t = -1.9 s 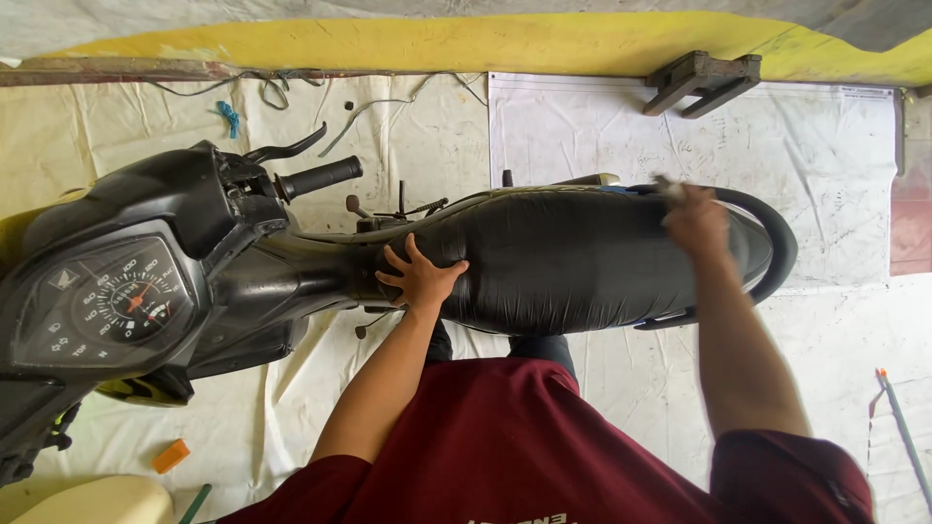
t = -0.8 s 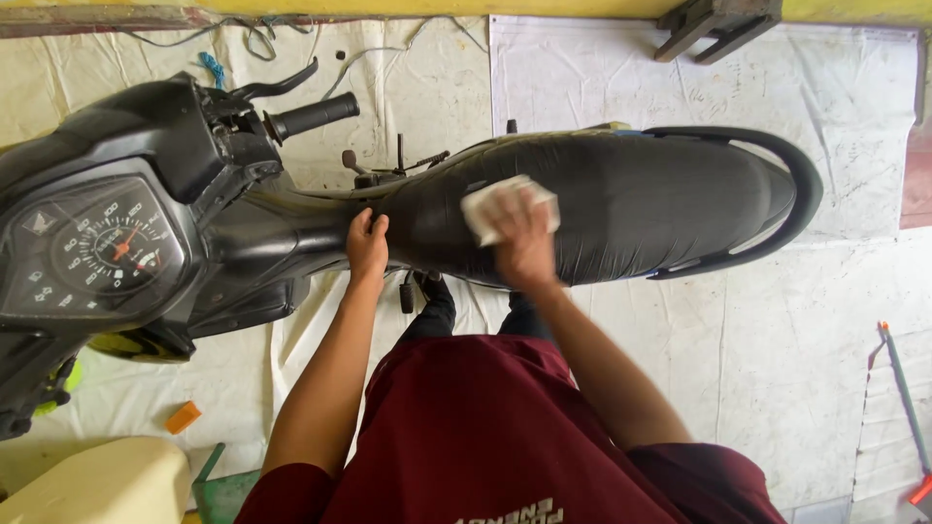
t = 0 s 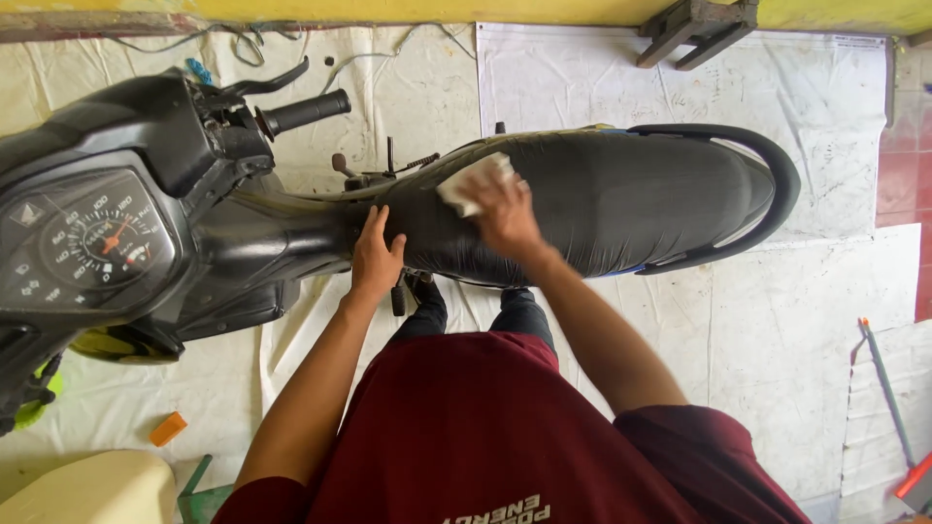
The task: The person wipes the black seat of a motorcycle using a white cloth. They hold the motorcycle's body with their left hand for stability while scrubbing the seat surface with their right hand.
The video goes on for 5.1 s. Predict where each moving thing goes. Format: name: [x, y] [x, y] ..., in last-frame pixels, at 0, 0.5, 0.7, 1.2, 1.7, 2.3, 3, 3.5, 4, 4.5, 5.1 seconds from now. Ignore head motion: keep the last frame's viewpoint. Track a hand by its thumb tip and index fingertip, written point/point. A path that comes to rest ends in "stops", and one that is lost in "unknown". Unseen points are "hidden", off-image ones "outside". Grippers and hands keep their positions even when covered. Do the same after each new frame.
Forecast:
white cloth: [475, 185] [711, 177] [724, 170] [483, 244] [410, 166] [560, 258] [567, 166] [563, 194] [691, 233] [693, 247] [641, 255]
left hand: [408, 245]/[384, 209] [437, 252]/[395, 207] [437, 249]/[393, 205] [429, 229]/[407, 207] [401, 155]/[399, 146] [567, 273]/[570, 250] [584, 184]/[588, 143] [547, 169]/[540, 170] [690, 266]/[722, 264] [702, 254]/[698, 222] [589, 237]/[571, 198]
right hand: [483, 208]/[465, 181] [706, 176]/[713, 157] [709, 183]/[709, 182] [500, 240]/[487, 224] [697, 185]/[702, 167] [759, 184]/[786, 154] [765, 185]/[795, 152] [760, 190]/[796, 157] [769, 188]/[792, 164] [673, 268]/[664, 241] [655, 278]/[633, 252]

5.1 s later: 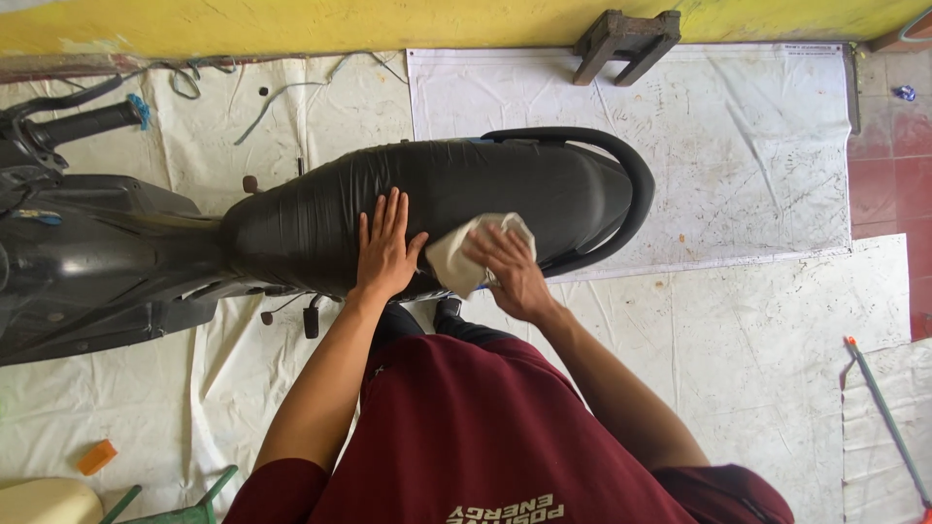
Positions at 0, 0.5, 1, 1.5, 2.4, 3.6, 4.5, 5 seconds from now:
white cloth: [478, 252] [536, 149] [523, 180] [408, 222] [437, 269] [436, 109] [573, 179] [596, 155]
left hand: [425, 234]/[401, 194] [417, 240]/[402, 204] [346, 231]/[313, 200] [342, 228]/[308, 198] [359, 243]/[303, 187] [328, 225]/[304, 201] [473, 204]/[458, 167] [300, 220]/[241, 205]
right hand: [497, 276]/[467, 248] [526, 161]/[535, 152] [547, 179]/[535, 190] [418, 246]/[400, 224] [450, 305]/[428, 271] [438, 136]/[442, 130] [567, 201]/[574, 168] [584, 163]/[583, 154]

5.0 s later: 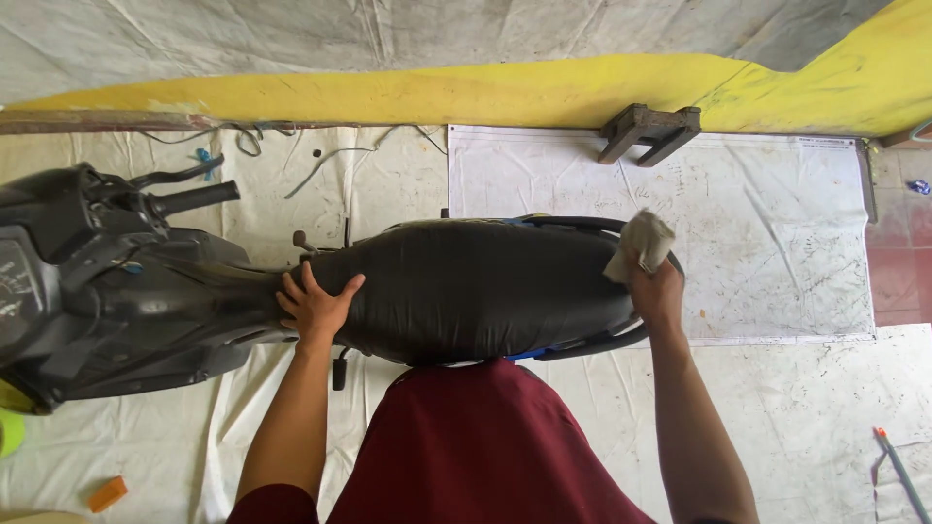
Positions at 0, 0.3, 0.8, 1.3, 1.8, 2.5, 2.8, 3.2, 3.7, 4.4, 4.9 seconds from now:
white cloth: [641, 245] [479, 276] [592, 219] [511, 265] [412, 301] [448, 308] [567, 279] [430, 294] [554, 229] [531, 225] [447, 271]
left hand: [361, 276]/[308, 258] [361, 276]/[307, 255] [350, 272]/[315, 247] [347, 274]/[311, 249] [344, 270]/[311, 246] [339, 271]/[301, 249] [338, 272]/[275, 271] [338, 279]/[275, 270] [339, 278]/[276, 260] [332, 278]/[283, 257] [329, 277]/[283, 254]
right hand: [629, 250]/[628, 241] [504, 293]/[481, 254] [580, 231]/[603, 216] [527, 273]/[519, 270] [416, 327]/[390, 305] [451, 323]/[432, 295] [575, 291]/[571, 262] [437, 309]/[414, 285] [537, 239]/[545, 219] [519, 239]/[517, 206] [465, 266]/[455, 268]

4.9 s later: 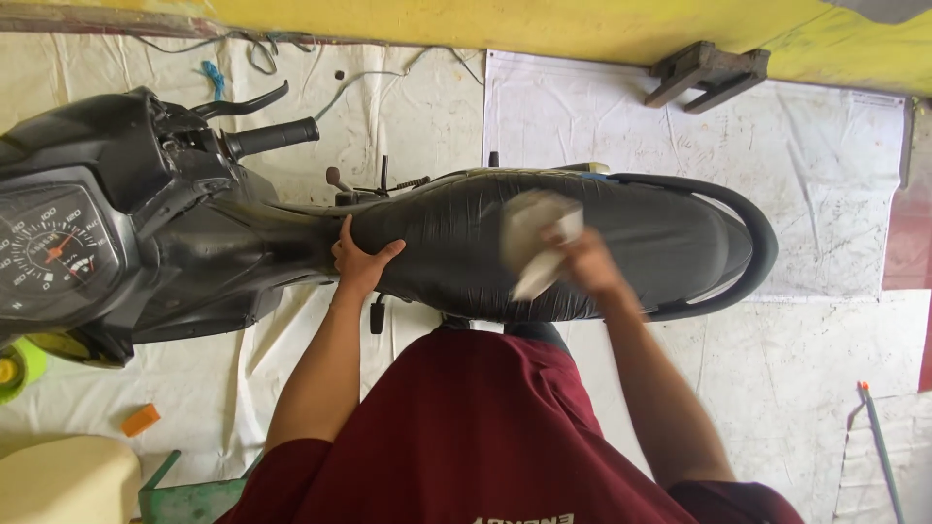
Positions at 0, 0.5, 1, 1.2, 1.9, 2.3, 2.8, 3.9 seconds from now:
white cloth: [539, 240] [436, 279] [443, 290] [337, 174] [439, 229] [518, 207] [498, 159] [682, 217]
left hand: [403, 241]/[344, 212] [369, 262]/[355, 246] [436, 264]/[453, 256] [352, 168]/[351, 173] [432, 214]/[429, 204] [546, 223]/[530, 184] [510, 153]/[500, 166] [700, 239]/[718, 216]
right hand: [561, 236]/[546, 237] [440, 303]/[409, 290] [464, 302]/[473, 251] [555, 270]/[578, 234] [643, 269]/[662, 247] [680, 238]/[701, 213] [698, 237]/[724, 213] [753, 235]/[738, 216]

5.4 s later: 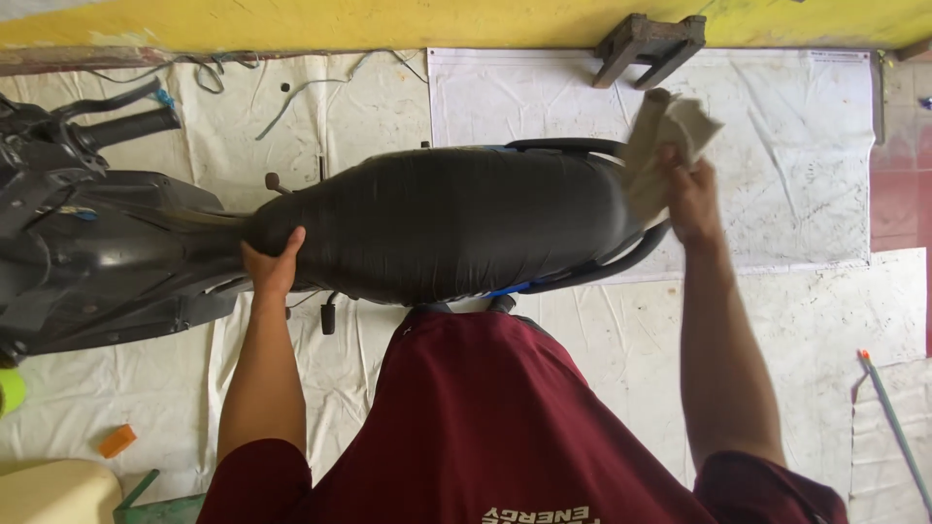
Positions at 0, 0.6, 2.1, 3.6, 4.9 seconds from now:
white cloth: [666, 146] [524, 249] [327, 269] [326, 267] [624, 197]
left hand: [308, 232]/[245, 227] [299, 231]/[252, 231] [278, 221]/[249, 228] [277, 218]/[249, 226] [278, 226]/[253, 229]
right hand: [665, 154]/[652, 158] [548, 269]/[537, 253] [347, 278]/[338, 265] [323, 283]/[311, 260] [605, 215]/[626, 199]

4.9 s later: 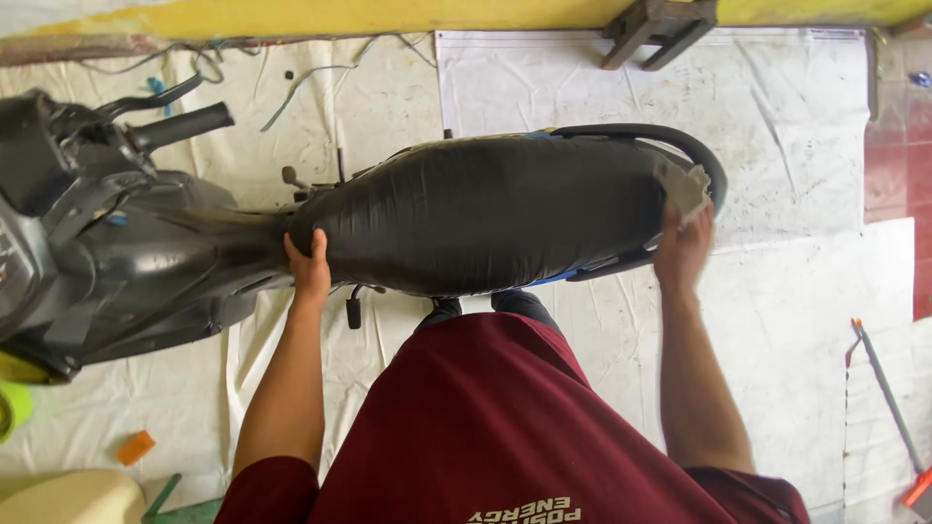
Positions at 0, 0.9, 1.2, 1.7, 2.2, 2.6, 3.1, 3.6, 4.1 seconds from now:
white cloth: [684, 191] [593, 169] [564, 194] [495, 137] [533, 129] [415, 142] [646, 139] [493, 248] [582, 174]
left hand: [321, 233]/[287, 236] [377, 207]/[358, 188] [376, 208]/[359, 184] [377, 206]/[361, 176] [379, 196]/[363, 168] [378, 197]/[362, 164] [377, 203]/[364, 171] [370, 209]/[355, 183] [390, 216]/[350, 190]
right hand: [665, 209]/[686, 192] [580, 194]/[580, 159] [574, 219]/[551, 185] [494, 165]/[475, 135] [548, 143]/[536, 119] [422, 160]/[402, 141] [655, 178]/[643, 143] [516, 248]/[510, 244] [578, 198]/[577, 159]

